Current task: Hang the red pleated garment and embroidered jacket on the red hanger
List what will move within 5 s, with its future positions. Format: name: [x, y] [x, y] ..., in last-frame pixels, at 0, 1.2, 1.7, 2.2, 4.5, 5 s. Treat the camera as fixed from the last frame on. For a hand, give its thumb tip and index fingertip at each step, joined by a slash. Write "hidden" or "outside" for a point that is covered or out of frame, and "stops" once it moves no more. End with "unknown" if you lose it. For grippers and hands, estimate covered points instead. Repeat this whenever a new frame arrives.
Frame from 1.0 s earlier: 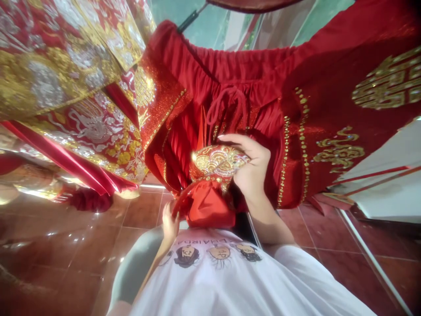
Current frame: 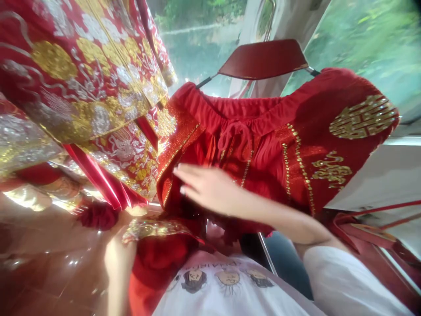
red jacket with gold embroidery: [158, 259] [160, 152] [189, 81] [186, 75] [187, 154] [183, 156]
left hand: [132, 235]/[132, 230] [174, 67]/[175, 71] [140, 75]/[139, 96] [164, 44]/[160, 57] [246, 82]/[245, 88] [240, 91]/[239, 92]

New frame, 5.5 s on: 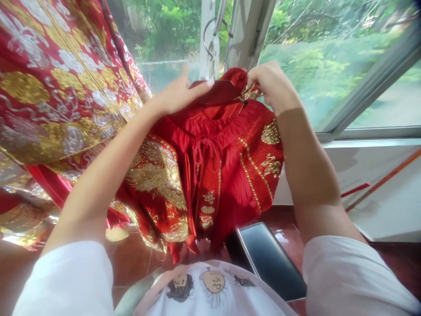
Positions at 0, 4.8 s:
red jacket with gold embroidery: [168, 167] [227, 157]
right hand: [246, 88]/[253, 82] [374, 142]/[377, 153]

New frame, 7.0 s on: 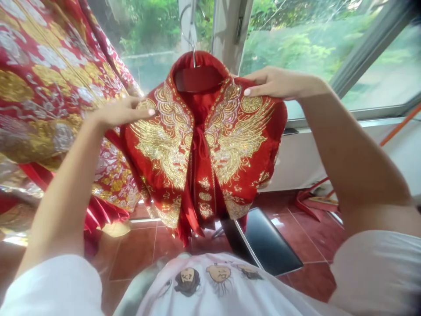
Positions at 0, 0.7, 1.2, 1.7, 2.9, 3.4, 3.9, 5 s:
red jacket with gold embroidery: [203, 145] [200, 139] [201, 139] [205, 137] [205, 135] [208, 141] [208, 140] [200, 140]
left hand: [154, 107]/[148, 112] [182, 184]/[172, 179] [173, 193]/[173, 189] [203, 200]/[210, 201] [207, 193]/[206, 192] [187, 209]/[188, 213] [190, 219]/[190, 216] [203, 209]/[203, 218]
right hand: [253, 82]/[241, 96] [221, 177]/[234, 165] [225, 175]/[236, 162] unknown

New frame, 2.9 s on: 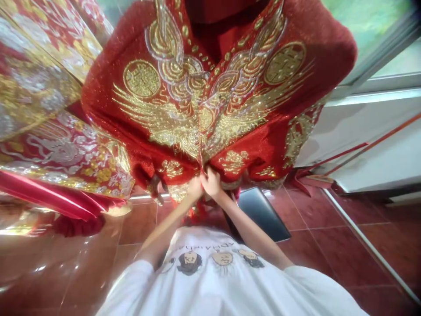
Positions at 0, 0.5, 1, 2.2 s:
red jacket with gold embroidery: [207, 110] [210, 118] [210, 116] [201, 117]
left hand: [207, 179]/[205, 178] [185, 196]/[186, 200] [188, 207]/[188, 202] [204, 199]/[202, 208]
right hand: [201, 173]/[200, 172] [220, 194]/[222, 190] unknown

